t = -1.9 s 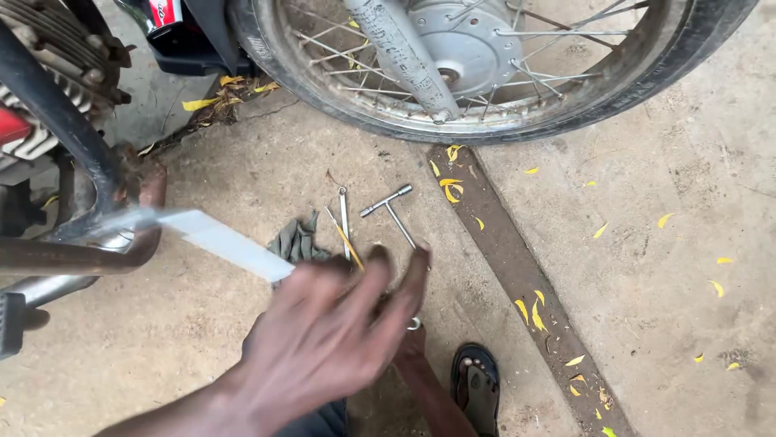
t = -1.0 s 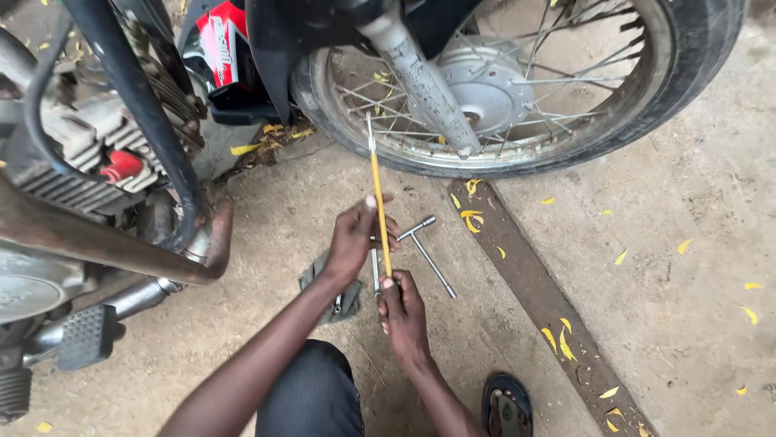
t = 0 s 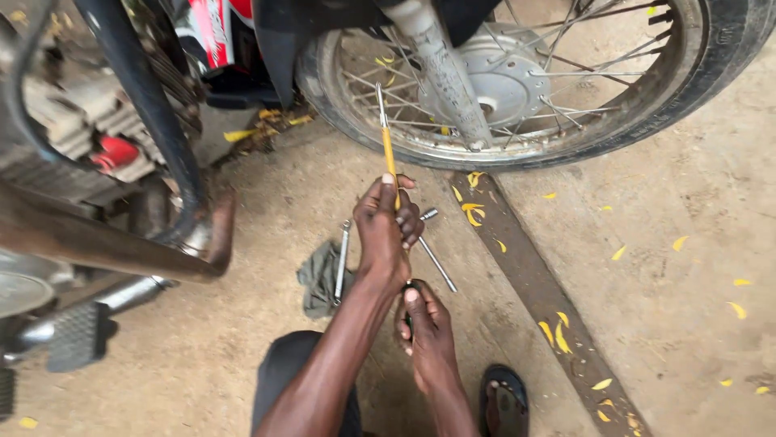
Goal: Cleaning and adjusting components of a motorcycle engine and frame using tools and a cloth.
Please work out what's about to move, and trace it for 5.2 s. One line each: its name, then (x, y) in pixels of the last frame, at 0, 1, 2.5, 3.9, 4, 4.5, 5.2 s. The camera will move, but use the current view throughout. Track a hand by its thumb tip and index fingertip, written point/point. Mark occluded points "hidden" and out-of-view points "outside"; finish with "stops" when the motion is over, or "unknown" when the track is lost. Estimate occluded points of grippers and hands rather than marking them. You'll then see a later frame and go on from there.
yellow screwdriver shaft: (392, 172) (388, 258) (472, 282) (455, 270) (454, 269) (460, 261) (465, 240)
green screwdriver handle: (410, 303) (422, 341) (710, 324) (649, 324) (652, 323) (649, 320) (610, 314)
left hand: (389, 180)/(412, 189) (347, 163)/(364, 168) (536, 282)/(559, 265) (542, 306)/(561, 291) (547, 308)/(558, 290) (547, 302)/(563, 287) (554, 297)/(571, 281)
right hand: (410, 291)/(400, 297) (414, 342)/(408, 349) (689, 335)/(688, 304) (627, 333)/(622, 303) (628, 333)/(622, 303) (627, 326)/(620, 301) (626, 321)/(608, 308)

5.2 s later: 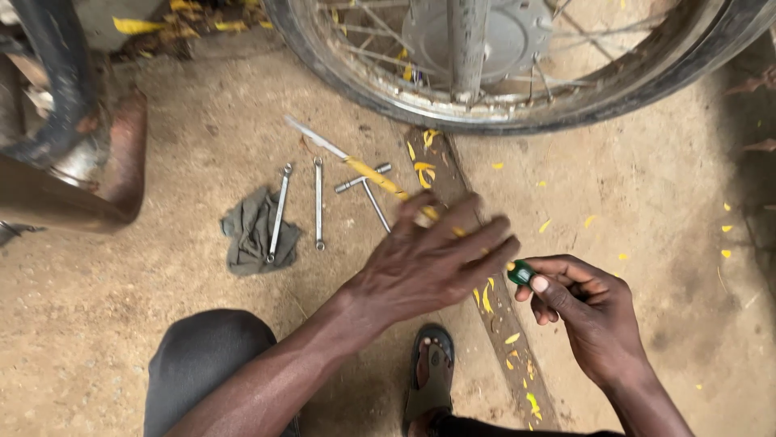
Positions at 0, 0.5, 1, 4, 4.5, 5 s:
yellow screwdriver shaft: (395, 191) (467, 140) (505, 115) hidden (508, 119) (552, 113)
green screwdriver handle: (524, 274) (527, 324) (470, 327) hidden (479, 380) (535, 407)
left hand: (486, 259)/(507, 244) (448, 70)/(465, 33) outside unknown
right hand: (537, 282)/(522, 269) (515, 321)/(541, 289) (440, 343)/(447, 344) unknown

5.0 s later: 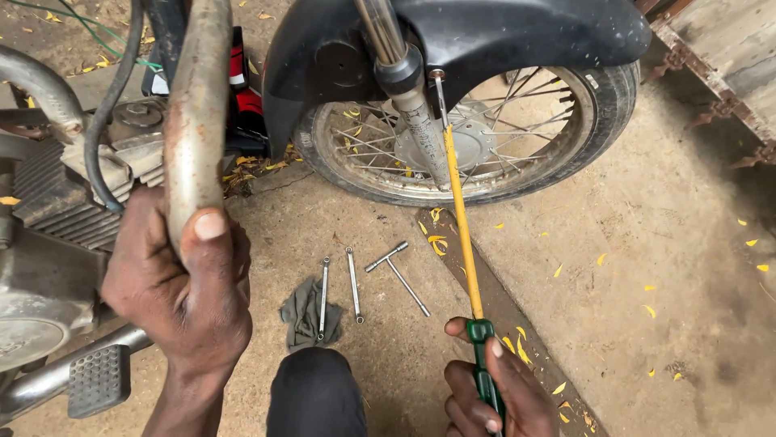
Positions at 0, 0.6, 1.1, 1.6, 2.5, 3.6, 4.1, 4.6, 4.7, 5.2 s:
yellow screwdriver shaft: (458, 204) (473, 196) (497, 193) (464, 175) (444, 202) (449, 194) (456, 207) (453, 205) (451, 207) (459, 212)
green screwdriver handle: (486, 367) (510, 350) (534, 338) (504, 346) (454, 380) (451, 342) (461, 370) (468, 334) (461, 336) (468, 366)
left hand: (201, 218)/(213, 232) (238, 191)/(233, 194) unknown
right hand: (494, 345)/(448, 333) (520, 316)/(469, 318) (541, 297)/(492, 303) (510, 302)/(463, 309) (472, 332)/(420, 334) (448, 323)/(433, 333) (477, 329)/(436, 330) (449, 326)/(462, 336) (445, 322)/(447, 338) (466, 309)/(442, 334)

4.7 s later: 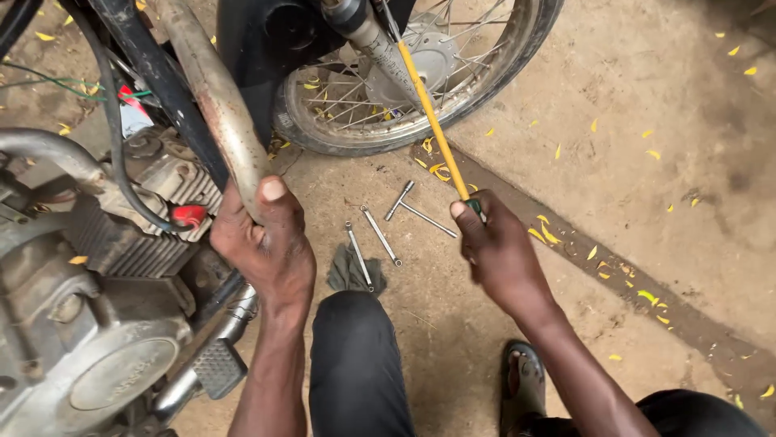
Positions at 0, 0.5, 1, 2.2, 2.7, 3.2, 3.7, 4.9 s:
yellow screwdriver shaft: (427, 104) (433, 99) (425, 108) (434, 111) (441, 105) (417, 117) (419, 104) (429, 103)
green screwdriver handle: (474, 209) (485, 221) (468, 197) (477, 184) (503, 182) (468, 207) (476, 210) (474, 215)
left hand: (267, 181)/(288, 196) (265, 184)/(287, 198) (266, 192)/(287, 188) (247, 194)/(279, 209) (228, 189)/(264, 201) (232, 185)/(263, 203) (223, 187)/(259, 212) (438, 146)/(445, 131)
right hand: (457, 202)/(464, 217) (468, 178)/(456, 208) (458, 202)/(473, 202) (472, 189)/(478, 180) (494, 184)/(508, 168) (447, 206)/(436, 200) (454, 202)/(458, 191) (464, 220)/(445, 194)

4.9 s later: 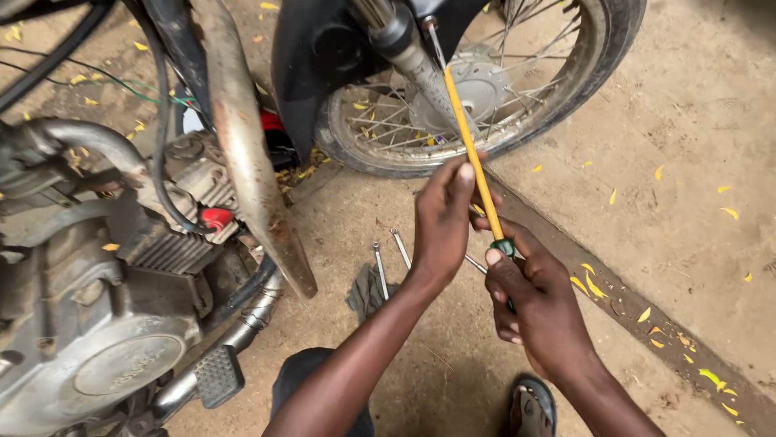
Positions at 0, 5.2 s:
left hand: (472, 178)/(482, 163) outside

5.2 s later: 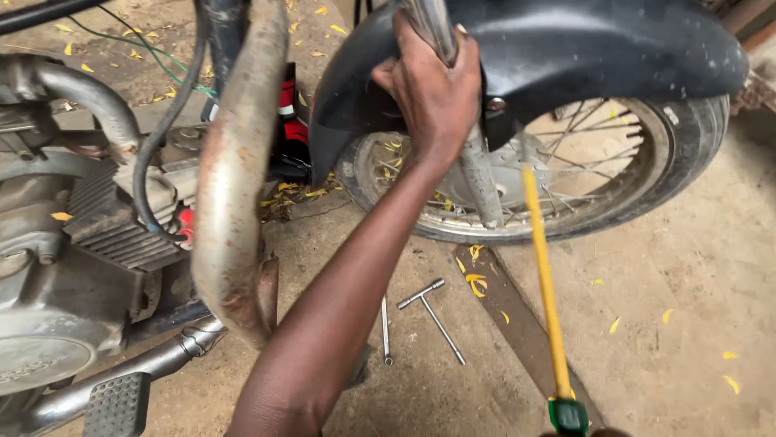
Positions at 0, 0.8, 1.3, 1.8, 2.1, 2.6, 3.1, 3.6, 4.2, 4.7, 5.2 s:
yellow screwdriver shaft: hidden hidden outside (531, 373) (518, 377) (506, 388) (500, 357) (472, 400) (432, 412) stops
grey cloth: (360, 364) (360, 364) (360, 364) (360, 364) (360, 364) (360, 364) (360, 364) (370, 368) (376, 341) (460, 385) (489, 362)
left hand: (466, 34)/(423, 5) (474, 126)/(426, 114) (512, 318)/(529, 318) (464, 270)/(467, 261) (466, 274)/(468, 277) (476, 282)/(474, 287) (445, 278)/(438, 242) (375, 332)/(369, 322) (376, 349)/(386, 340) outside (499, 308)/(502, 303)

